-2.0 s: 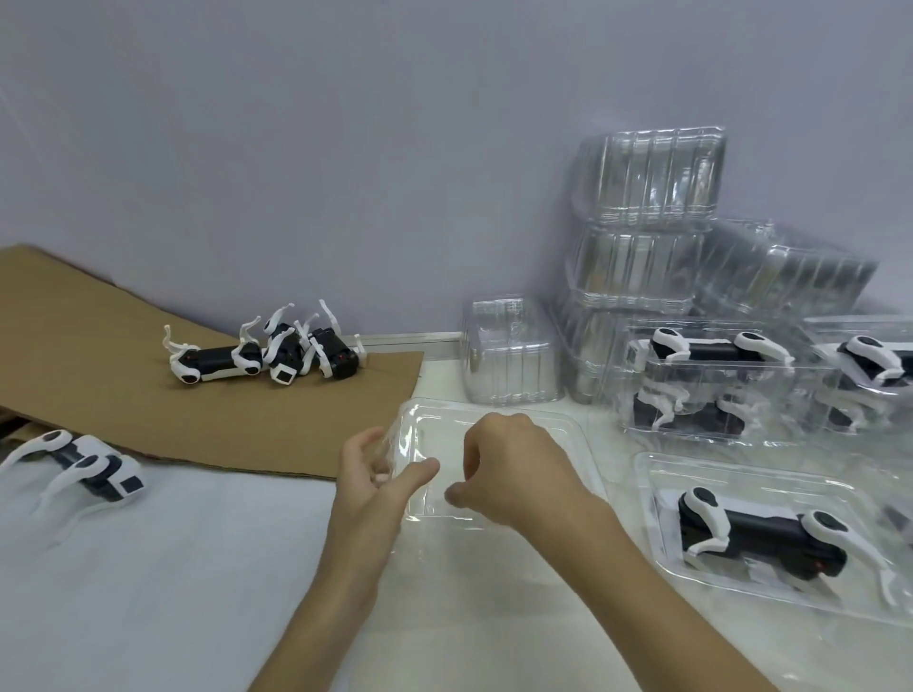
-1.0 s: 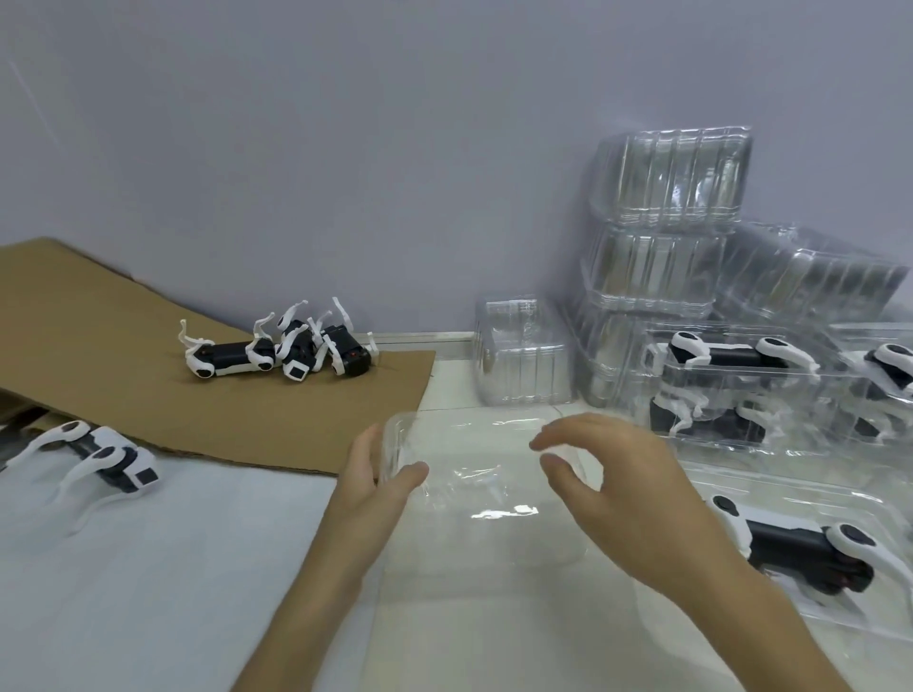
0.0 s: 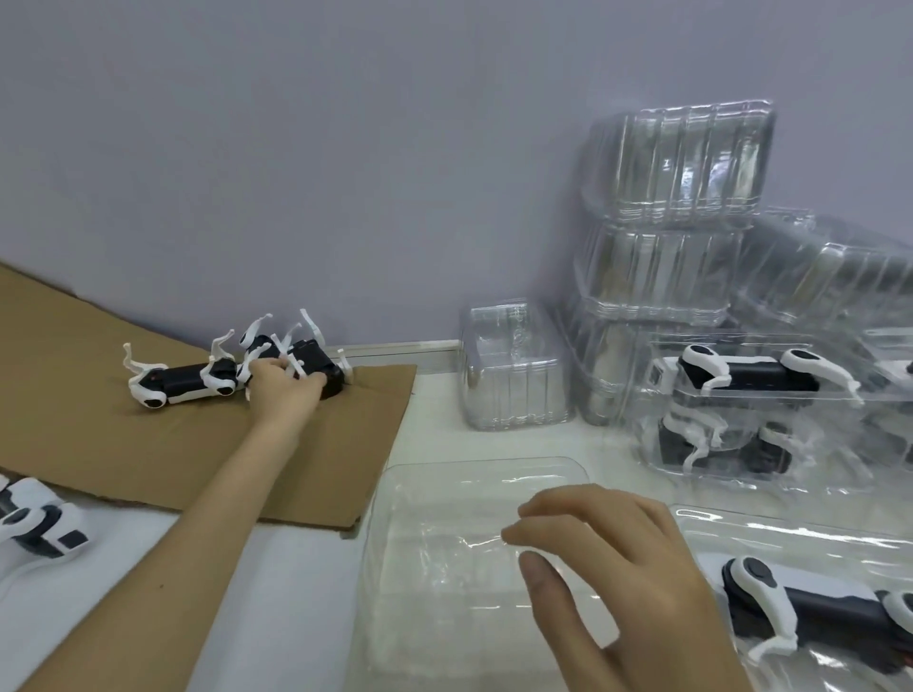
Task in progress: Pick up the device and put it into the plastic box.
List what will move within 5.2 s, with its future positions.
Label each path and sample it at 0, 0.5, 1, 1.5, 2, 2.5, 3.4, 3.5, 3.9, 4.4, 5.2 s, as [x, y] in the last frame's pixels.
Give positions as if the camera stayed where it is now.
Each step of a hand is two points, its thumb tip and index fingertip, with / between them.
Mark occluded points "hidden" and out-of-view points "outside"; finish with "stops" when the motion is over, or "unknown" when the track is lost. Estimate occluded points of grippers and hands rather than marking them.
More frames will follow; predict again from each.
clear plastic tray: [478, 564] [478, 564] [478, 564] [478, 564] [478, 564] [478, 564] [478, 564] [478, 564] [478, 564] [478, 564] [501, 591]
black and white robot dog: [317, 365] [358, 377] [485, 361] [605, 421] [579, 478] [601, 480] [567, 508] [559, 503] [601, 534] [581, 543] [524, 531]
left hand: [319, 378]/[301, 371] [338, 389]/[350, 398] [419, 392]/[443, 396] [582, 516]/[576, 490] [458, 486]/[445, 395] [586, 563]/[540, 432] [532, 536]/[524, 453] [524, 524]/[512, 443] [647, 627]/[618, 482] [560, 528]/[566, 485] [440, 521]/[445, 496]
right hand: [531, 545]/[507, 544] [548, 542]/[525, 555] [617, 502]/[588, 502] [643, 447]/[557, 464] [666, 535]/[649, 398] [696, 495]/[658, 417] [625, 562]/[621, 491] [621, 576]/[612, 486] [576, 539]/[592, 456] [566, 553]/[571, 470] [563, 551]/[539, 480]

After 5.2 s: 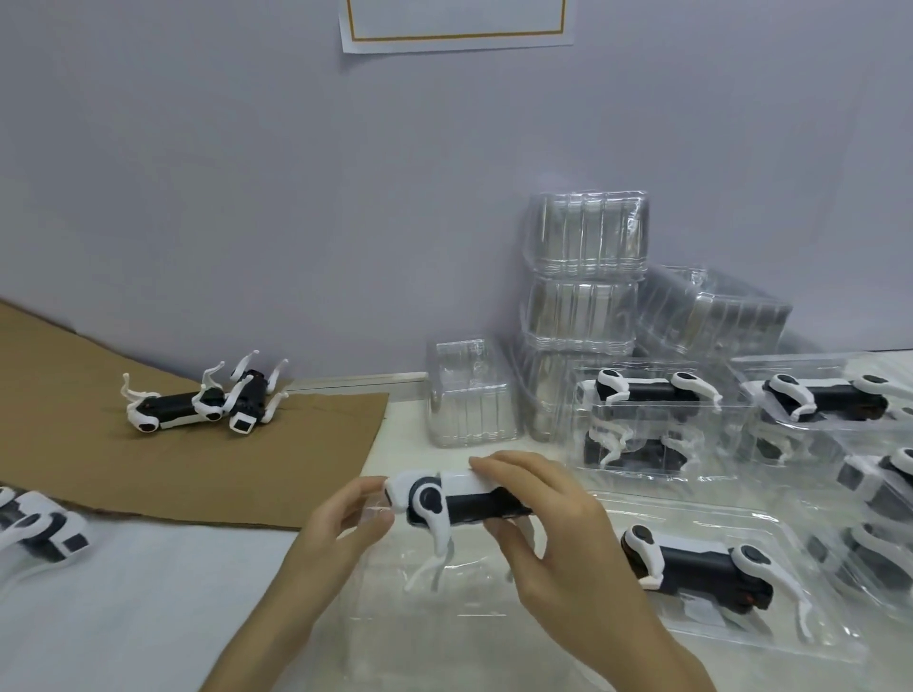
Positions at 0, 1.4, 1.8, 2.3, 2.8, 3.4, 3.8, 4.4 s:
clear plastic tray: [454, 578] [450, 582] [452, 586] [439, 581] [439, 564] [416, 482] [438, 492] [724, 511]
black and white robot dog: [459, 502] [455, 550] [454, 554] [442, 545] [444, 540] [412, 465] [431, 474] [708, 491]
left hand: [399, 509]/[405, 491] [404, 507]/[402, 513] [436, 541]/[434, 547] [432, 539]/[422, 523] [390, 511]/[380, 525] [363, 469]/[359, 411] [377, 492]/[368, 420] [619, 601]/[567, 444]
right hand: [491, 522]/[471, 464] [515, 495]/[485, 467] [497, 542]/[469, 545] [499, 531]/[486, 542] [509, 509]/[507, 448] [490, 490]/[538, 401] [507, 493]/[542, 403] [843, 499]/[825, 438]

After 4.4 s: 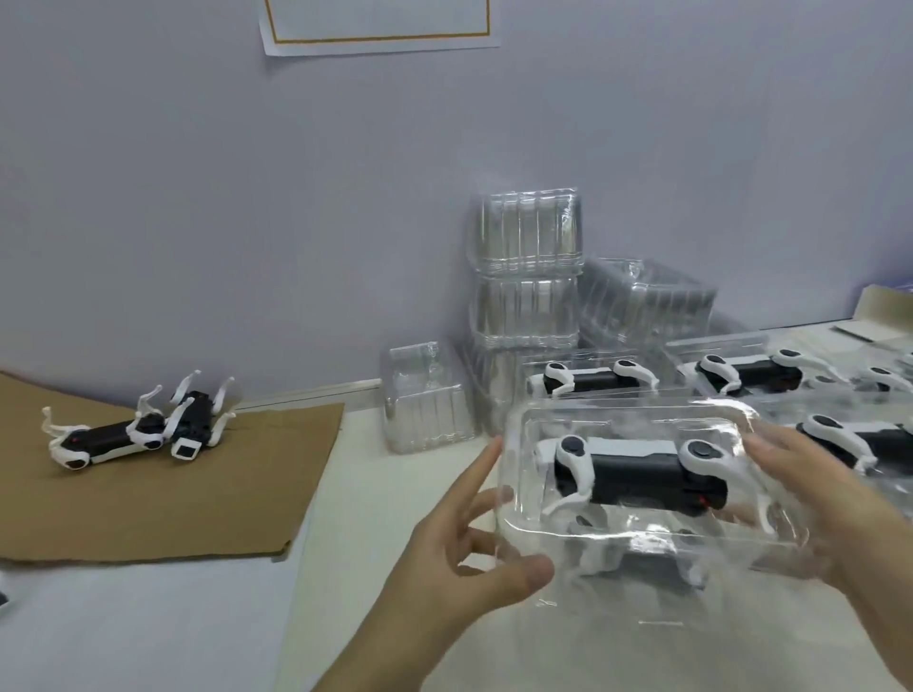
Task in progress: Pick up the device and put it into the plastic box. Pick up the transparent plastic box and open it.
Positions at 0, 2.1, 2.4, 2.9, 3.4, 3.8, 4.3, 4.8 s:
clear plastic tray: [649, 492] [809, 494] [809, 494] [809, 494] [889, 495] [799, 475] [628, 574] [652, 571]
black and white robot dog: [635, 475] [795, 478] [795, 478] [795, 478] [891, 468] [791, 456] [615, 554] [638, 548]
left hand: [562, 590]/[510, 441] [718, 625]/[630, 488] [751, 628]/[664, 484] [846, 642]/[748, 486] [831, 610]/[715, 483] [765, 558]/[679, 488] [572, 634]/[530, 567] [591, 601]/[544, 537]
right hand: [757, 469]/[741, 413] outside outside outside [808, 555]/[874, 487] [729, 569]/[757, 561] [600, 645]/[565, 622] [806, 626]/[838, 550]

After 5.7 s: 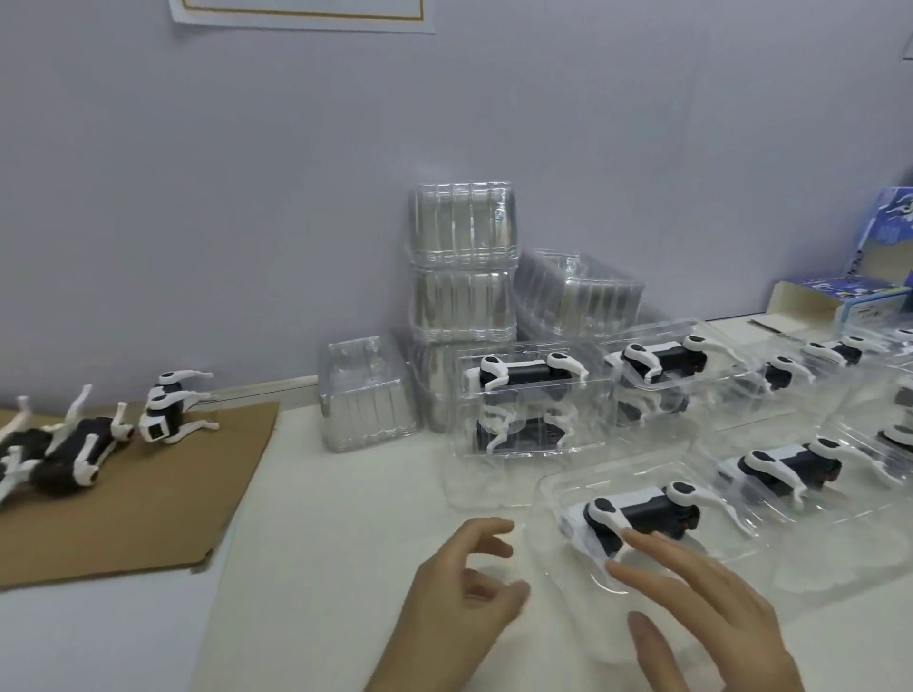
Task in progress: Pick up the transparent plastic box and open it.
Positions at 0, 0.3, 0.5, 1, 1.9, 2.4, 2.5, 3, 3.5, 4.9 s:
small stack of clear plastic trays: [367, 392] [367, 392] [367, 392] [318, 403] [304, 463] [303, 463] [309, 463] [303, 480] [289, 486] [343, 389]
clear plastic tray: hidden hidden hidden hidden hidden hidden hidden [410, 380] [435, 379] [293, 457]
left hand: [524, 592]/[527, 534] [319, 535]/[340, 530] [289, 535]/[309, 520] [261, 492]/[260, 489] [295, 491]/[321, 492] [304, 486]/[323, 492] [298, 489]/[327, 486] [237, 511]/[272, 500] [288, 499]/[267, 477] [148, 468]/[189, 464]
right hand: [649, 582]/[600, 572] [449, 588]/[419, 567] [358, 467]/[339, 458] [291, 453]/[315, 421] [342, 509]/[340, 497] [360, 488]/[360, 505] [362, 489]/[363, 497] [457, 416]/[421, 428] [473, 416]/[448, 416] [424, 437]/[432, 406]

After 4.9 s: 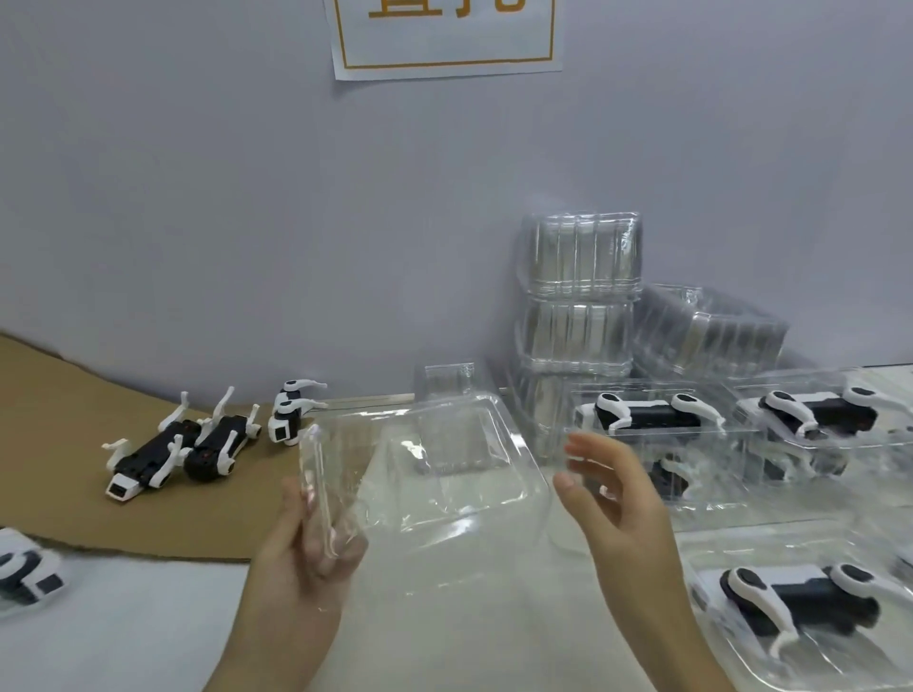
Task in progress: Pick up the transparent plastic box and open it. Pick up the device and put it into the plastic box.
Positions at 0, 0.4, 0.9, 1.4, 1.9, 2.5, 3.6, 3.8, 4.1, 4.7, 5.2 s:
clear plastic tray: [421, 478] [443, 512] [463, 609] [452, 595] [420, 550] [420, 519] [452, 563] stops
black and white robot dog: [291, 412] [291, 412] [291, 412] [291, 412] [291, 412] [291, 412] [303, 403] [296, 408] [344, 432] [442, 523] [458, 530]
left hand: [296, 471]/[332, 472] [328, 494]/[330, 548] [317, 478]/[398, 501] [411, 526]/[409, 490] [288, 490]/[326, 495] [341, 493]/[353, 492] [320, 427]/[318, 389] [310, 429]/[291, 403] [312, 416]/[315, 427] [409, 488]/[413, 486] [422, 525]/[401, 453]
right hand: [549, 474]/[558, 442] [530, 496]/[536, 451] [538, 535]/[512, 488] [511, 514]/[499, 480] [487, 520]/[502, 515] [501, 519]/[504, 512] [527, 517]/[512, 499] [531, 514]/[516, 505] [537, 514]/[523, 508] [486, 559]/[469, 497] [484, 558]/[514, 469]

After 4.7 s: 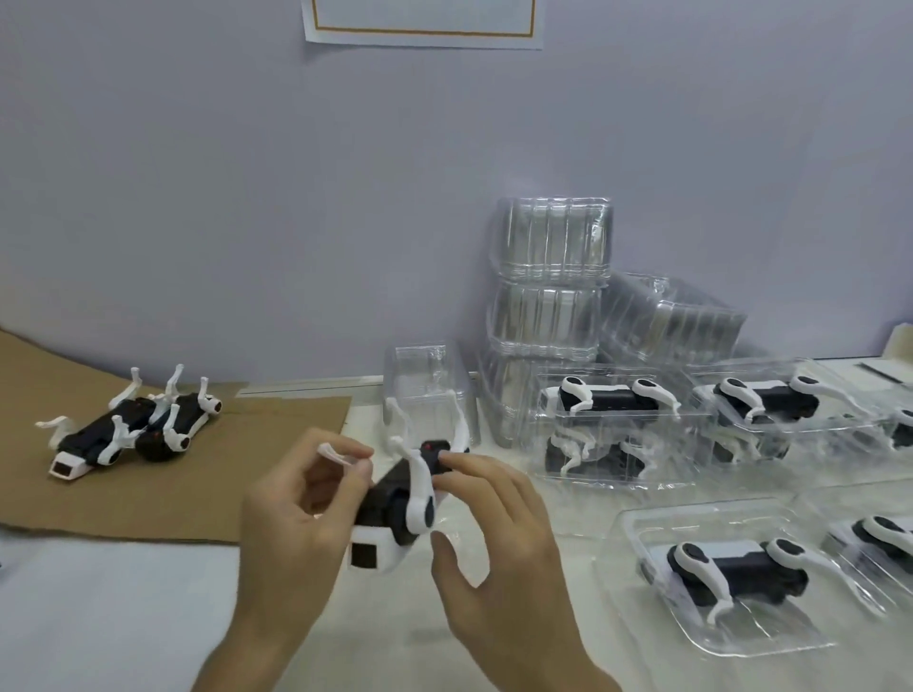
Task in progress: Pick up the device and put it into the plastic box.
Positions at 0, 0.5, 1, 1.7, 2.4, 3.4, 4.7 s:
clear plastic tray: [399, 592] [399, 592] [399, 592] [399, 592] [399, 592] [419, 578] [412, 580]
black and white robot dog: [402, 499] [417, 506] [429, 506] [437, 498] [458, 463] [426, 517] [425, 540]
left hand: [369, 465]/[373, 463] [380, 502]/[362, 431] [392, 505]/[412, 469] [353, 465]/[406, 459] [336, 453]/[353, 428] [352, 533]/[382, 495] [364, 510]/[387, 518]
right hand: [445, 535]/[430, 475] [442, 533]/[474, 446] [437, 557]/[436, 513] [490, 480]/[456, 501] [472, 497]/[484, 459] [450, 530]/[451, 476] [461, 519]/[468, 467]

